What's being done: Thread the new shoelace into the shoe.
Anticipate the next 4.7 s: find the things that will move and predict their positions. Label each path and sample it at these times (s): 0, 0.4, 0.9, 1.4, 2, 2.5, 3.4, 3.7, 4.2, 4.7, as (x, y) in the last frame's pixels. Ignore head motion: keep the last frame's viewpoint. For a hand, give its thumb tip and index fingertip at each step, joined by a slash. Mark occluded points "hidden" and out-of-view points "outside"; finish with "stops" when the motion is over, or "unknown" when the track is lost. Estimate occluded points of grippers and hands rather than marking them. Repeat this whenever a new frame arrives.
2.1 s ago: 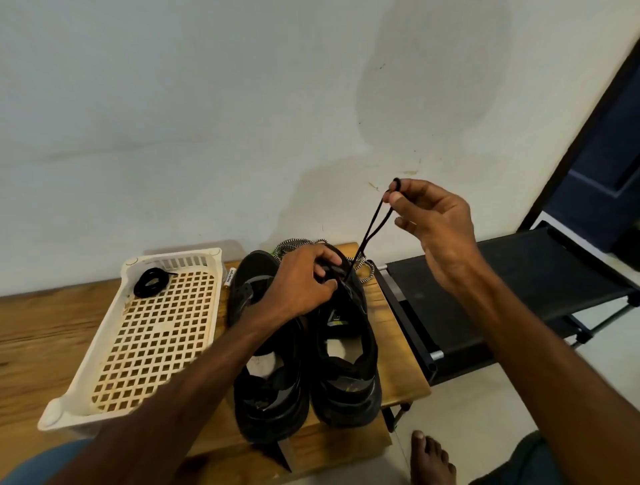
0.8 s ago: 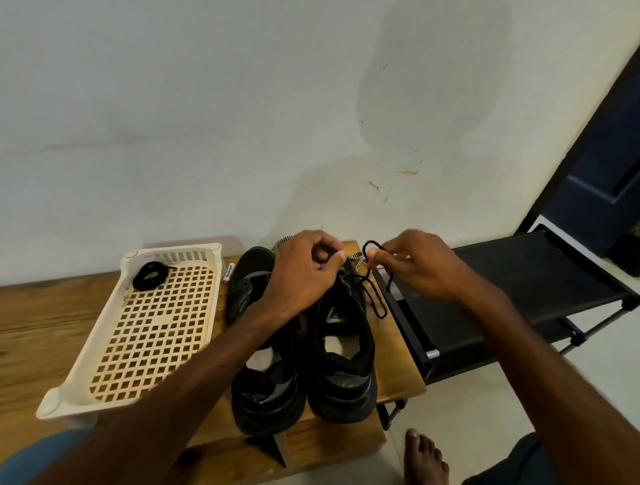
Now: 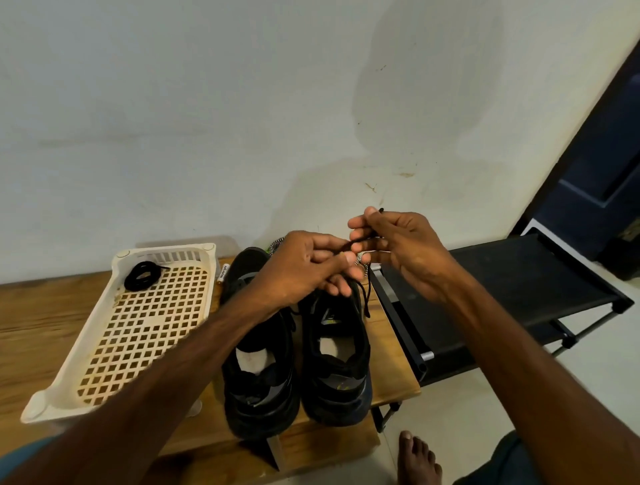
black shoelace: (367, 262) (354, 264) (349, 279) (357, 287) (357, 305) (322, 287) (289, 253) (338, 262) (263, 243) (298, 271)
left hand: (352, 257)/(357, 249) (306, 244)/(307, 246) (324, 238)/(320, 256) (332, 293)/(316, 277) (319, 285)/(316, 276) (317, 286)/(313, 271) (248, 225)/(260, 220) (305, 264)/(302, 255) (248, 206)/(252, 209) (305, 275)/(313, 274)
right hand: (370, 210)/(352, 228) (355, 239)/(361, 281) (322, 253)/(316, 248) (336, 269)/(336, 265) (331, 277)/(328, 277) (328, 279)/(325, 281) (328, 283)/(325, 283) (341, 256)/(341, 255) (332, 282)/(346, 261) (333, 283)/(346, 274)

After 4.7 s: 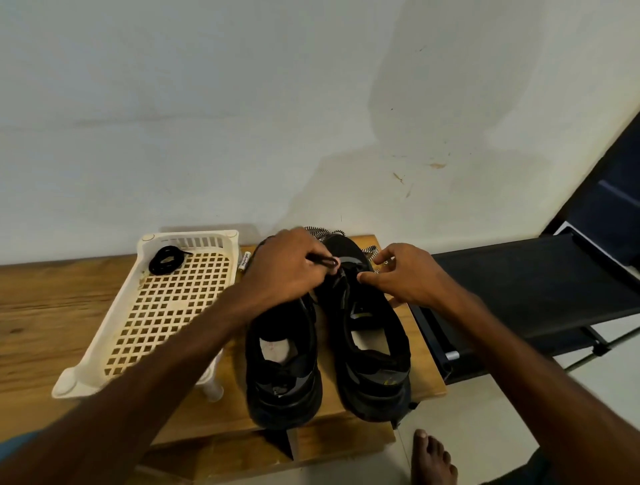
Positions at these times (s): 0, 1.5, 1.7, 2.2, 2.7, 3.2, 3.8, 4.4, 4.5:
black shoelace: (324, 261) (345, 211) (344, 210) (362, 200) (356, 230) (367, 254) (361, 241) (360, 255) (358, 258)
left hand: (331, 265)/(339, 265) (344, 193)/(341, 181) (328, 187)/(324, 185) (288, 180)/(287, 178) (298, 192)/(310, 188) (305, 226)/(284, 230) (347, 236)/(345, 237) (357, 250)/(366, 238) (360, 251)/(370, 245)
right hand: (359, 275)/(373, 266) (357, 216)/(335, 231) (363, 218)/(347, 236) (408, 197)/(382, 226) (385, 233)/(381, 267) (381, 250)/(373, 252) (382, 250)/(367, 248) (371, 255)/(369, 257) (369, 250)/(371, 253)

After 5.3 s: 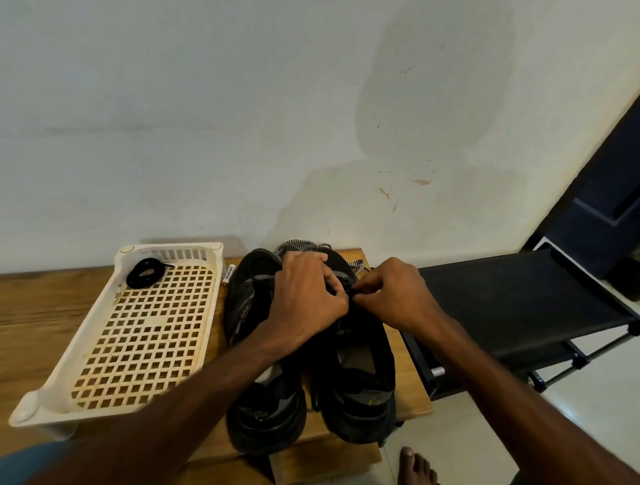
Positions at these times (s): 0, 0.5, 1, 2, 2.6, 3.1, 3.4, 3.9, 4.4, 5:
black shoelace: (352, 291) (353, 290) (352, 289) (361, 283) (356, 288) (398, 254) (355, 285) (387, 232) (383, 309) (378, 313)
left hand: (340, 291)/(340, 289) (343, 292)/(342, 286) (344, 295)/(347, 288) (324, 241)/(326, 236) (325, 230)/(322, 240) (317, 265)/(320, 263) (341, 259)/(340, 251) (347, 298)/(348, 264) (334, 282)/(329, 279) (338, 283)/(324, 291)
right hand: (357, 293)/(349, 286) (359, 292)/(350, 286) (356, 291)/(348, 286) (380, 248)/(376, 249) (360, 288)/(364, 305) (430, 199)/(415, 200) (357, 290)/(358, 293) (409, 213)/(394, 223) (391, 236)/(380, 251) (362, 265)/(354, 263)

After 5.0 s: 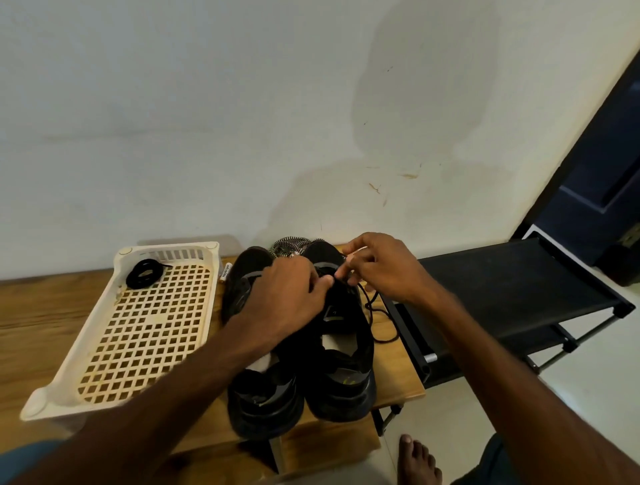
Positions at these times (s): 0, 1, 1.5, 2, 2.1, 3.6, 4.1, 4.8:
black shoelace: (369, 303) (371, 317) (369, 316) (372, 323) (376, 336) (293, 249) (308, 283) (312, 287)
left hand: (330, 275)/(317, 284) (325, 286)/(319, 278) (325, 285)/(320, 277) (325, 285)/(322, 280) (323, 278)/(324, 279) (275, 208)/(285, 222) (313, 285)/(318, 283) (322, 268)/(309, 301)
right hand: (352, 257)/(345, 256) (332, 282)/(331, 280) (332, 282)/(331, 281) (331, 281)/(329, 281) (329, 281)/(328, 283) (346, 257)/(348, 255) (341, 292)/(335, 262) (343, 286)/(344, 270)

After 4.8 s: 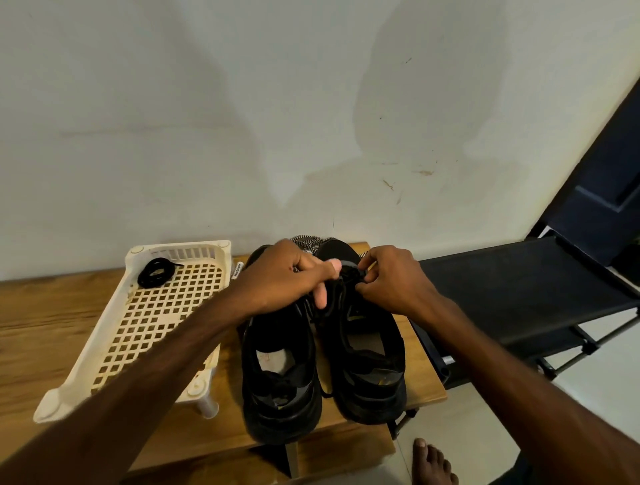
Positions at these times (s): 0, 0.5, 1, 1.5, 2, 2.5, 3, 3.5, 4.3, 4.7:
black shoelace: (331, 285) (335, 284) (324, 222) (335, 203) (356, 267) (356, 260) (352, 256) (351, 261) (362, 283) (367, 283)
left hand: (341, 265)/(328, 300) (326, 291)/(333, 288) (313, 187)/(329, 200) (277, 202)/(281, 207) (354, 253)/(368, 248) (351, 252)/(360, 246) (348, 257)/(356, 259) (343, 250)/(349, 249) (358, 284)/(360, 278) (356, 284)/(359, 282)
right hand: (360, 284)/(360, 268) (361, 285)/(361, 267) (352, 244)/(349, 250) (395, 197)/(391, 223) (357, 257)/(354, 263) (369, 257)/(363, 253) (355, 266)/(360, 258) (364, 256)/(365, 259) (366, 279)/(364, 277) (371, 279)/(373, 284)

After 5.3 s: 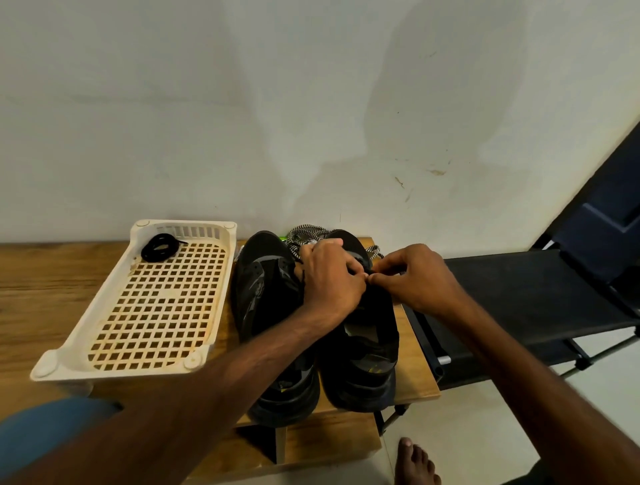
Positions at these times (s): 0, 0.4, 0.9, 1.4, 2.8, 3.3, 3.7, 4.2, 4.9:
black shoelace: (368, 275) (366, 274) (375, 273) (398, 265) (386, 252) (384, 256) (390, 258) (394, 281) (393, 291)
left hand: (363, 273)/(364, 269) (367, 271)/(360, 270) (363, 278)/(366, 274) (350, 242)/(355, 236) (358, 269)/(360, 262) (351, 273)/(357, 257) (351, 286)/(334, 270) (346, 265)/(340, 275) (330, 273)/(331, 290)
right hand: (369, 271)/(368, 269) (370, 271)/(366, 272) (380, 274)/(376, 277) (431, 226)/(421, 225) (395, 248)/(385, 245) (387, 253)/(398, 270) (405, 231)/(399, 253) (391, 229)/(383, 252) (379, 259)/(370, 263)

